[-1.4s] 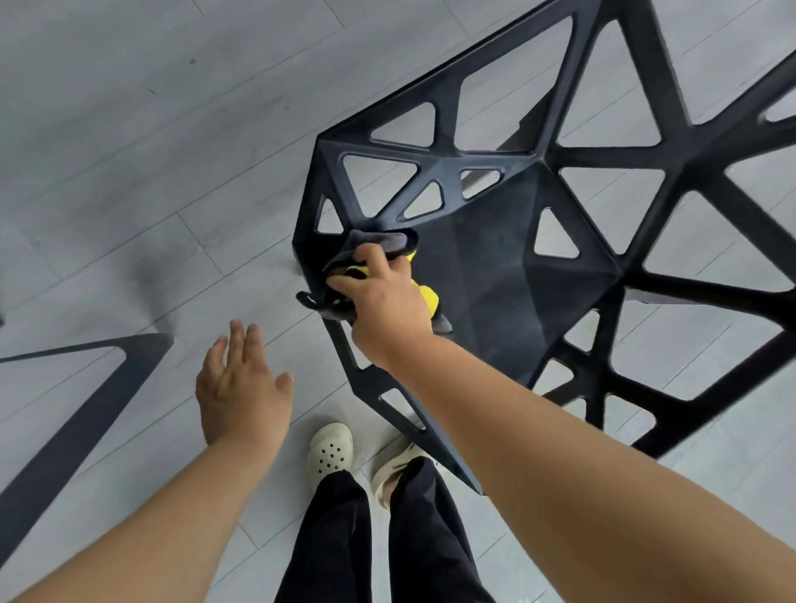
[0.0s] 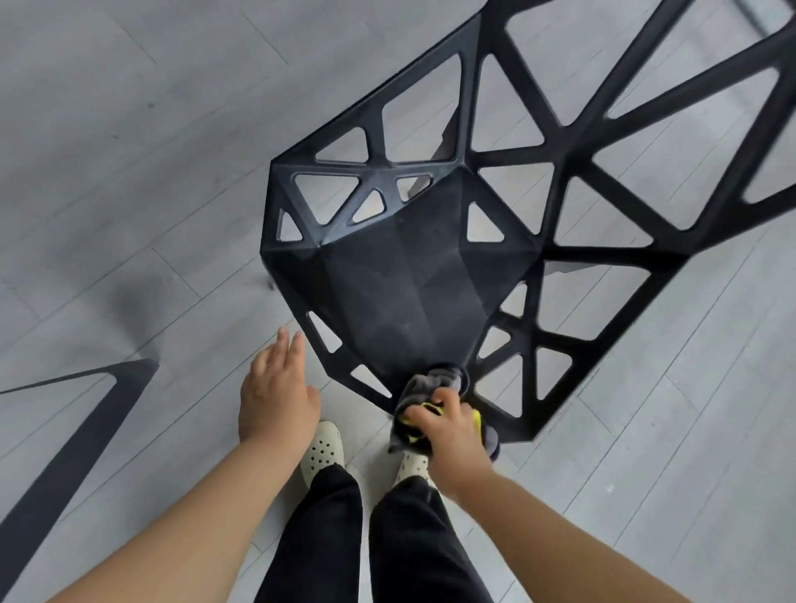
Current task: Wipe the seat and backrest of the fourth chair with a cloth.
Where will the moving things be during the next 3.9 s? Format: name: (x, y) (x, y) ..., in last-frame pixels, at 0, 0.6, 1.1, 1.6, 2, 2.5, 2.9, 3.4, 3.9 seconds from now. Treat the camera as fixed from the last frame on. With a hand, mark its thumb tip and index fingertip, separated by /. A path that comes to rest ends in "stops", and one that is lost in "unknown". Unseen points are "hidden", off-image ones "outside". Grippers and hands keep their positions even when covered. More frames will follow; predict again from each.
gray and yellow cloth: (438, 410) (610, 538) hidden hidden hidden hidden hidden hidden hidden
left hand: (305, 375)/(291, 321) outside/(531, 475) unknown
right hand: (430, 441)/(402, 406) (614, 541)/(616, 508) unknown

